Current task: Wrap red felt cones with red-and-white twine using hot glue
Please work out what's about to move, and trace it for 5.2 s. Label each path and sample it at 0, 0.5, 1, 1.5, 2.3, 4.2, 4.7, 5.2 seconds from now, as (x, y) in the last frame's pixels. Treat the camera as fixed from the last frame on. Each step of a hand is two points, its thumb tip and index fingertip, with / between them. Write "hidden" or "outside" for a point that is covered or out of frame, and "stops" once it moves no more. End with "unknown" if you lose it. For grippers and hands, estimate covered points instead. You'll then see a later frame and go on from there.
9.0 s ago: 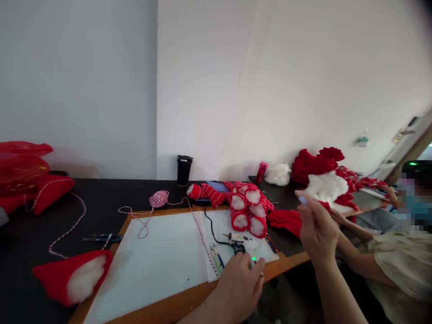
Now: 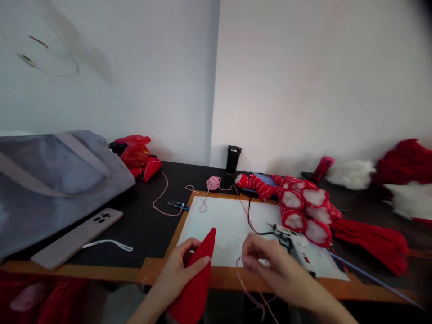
red felt cone with white stuffing: (197, 281) (212, 283) (211, 282) (211, 281) (213, 285) hidden hidden (202, 272)
red-and-white twine: (244, 274) (256, 229) (254, 224) (247, 217) (236, 222) (222, 235) (225, 236) (226, 247)
left hand: (211, 256)/(204, 255) (225, 260)/(219, 262) (225, 259)/(218, 262) (225, 260)/(217, 262) (228, 269)/(221, 263) unknown
right hand: (244, 260)/(246, 266) (253, 210)/(248, 212) (253, 204)/(245, 204) (249, 208)/(245, 211) (238, 206)/(234, 209) (230, 223)/(228, 224) (249, 228)/(247, 234) (255, 251)/(253, 259)

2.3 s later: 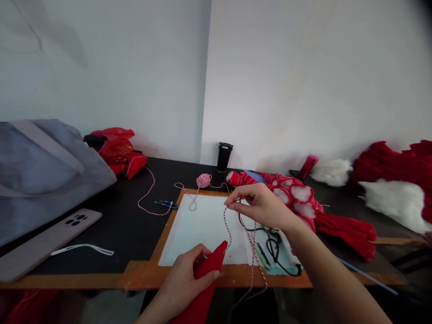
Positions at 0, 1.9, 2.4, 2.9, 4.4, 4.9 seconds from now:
red felt cone with white stuffing: (204, 286) hidden hidden (192, 275) (231, 268) (228, 270)
red-and-white twine: (227, 221) (212, 234) (216, 235) (217, 247) (229, 261) (230, 263)
right hand: (230, 205)/(226, 208) (222, 222)/(219, 223) (241, 227)/(239, 233) (247, 251)/(245, 259) (227, 286)/(231, 251) (237, 296)/(236, 257)

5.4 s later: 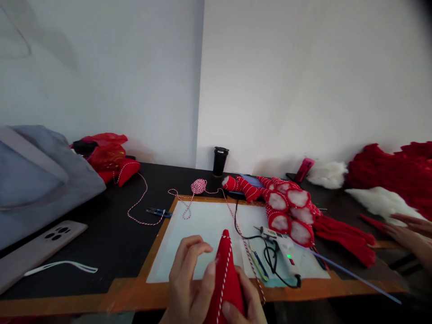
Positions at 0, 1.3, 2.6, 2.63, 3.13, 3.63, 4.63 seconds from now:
red-and-white twine: hidden (229, 252) (224, 259) (225, 258) (226, 256) (225, 245) (230, 263)
left hand: (210, 261)/(215, 252) (223, 257)/(220, 273) (217, 245)/(218, 254) (216, 247)/(218, 253) (222, 271)/(219, 275) (211, 263)/(214, 276) (219, 273)/(228, 268)

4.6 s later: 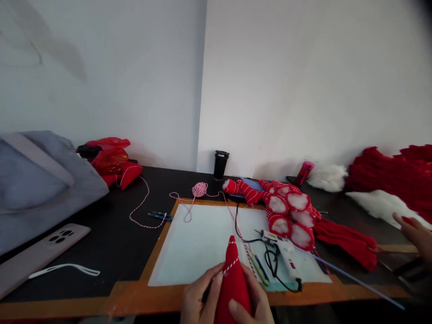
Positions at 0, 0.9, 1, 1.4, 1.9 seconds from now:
red felt cone with white stuffing: (233, 285) (225, 284) (224, 284) stops
red-and-white twine: (230, 265) (225, 264) (224, 262) (223, 265) (221, 268)
left hand: (220, 276)/(229, 271) (219, 269)/(220, 279) (219, 268)/(221, 277) (220, 268)/(221, 277) (216, 273)/(217, 287)
right hand: (240, 305)/(236, 267) (239, 286)/(233, 266) (235, 283)/(232, 265) (219, 297)/(230, 266) (227, 299)/(232, 268)

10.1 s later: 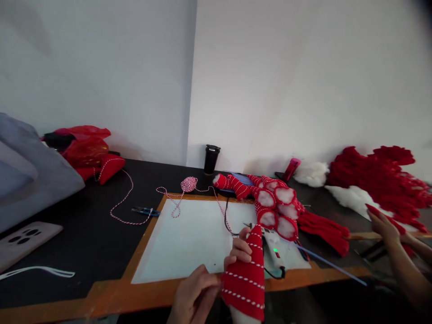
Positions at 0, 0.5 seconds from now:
red-and-white twine: (233, 293) (225, 297)
left hand: (213, 284)/(220, 289) (207, 299)/(220, 290)
right hand: (237, 245)/(232, 247) (238, 232)/(228, 230)

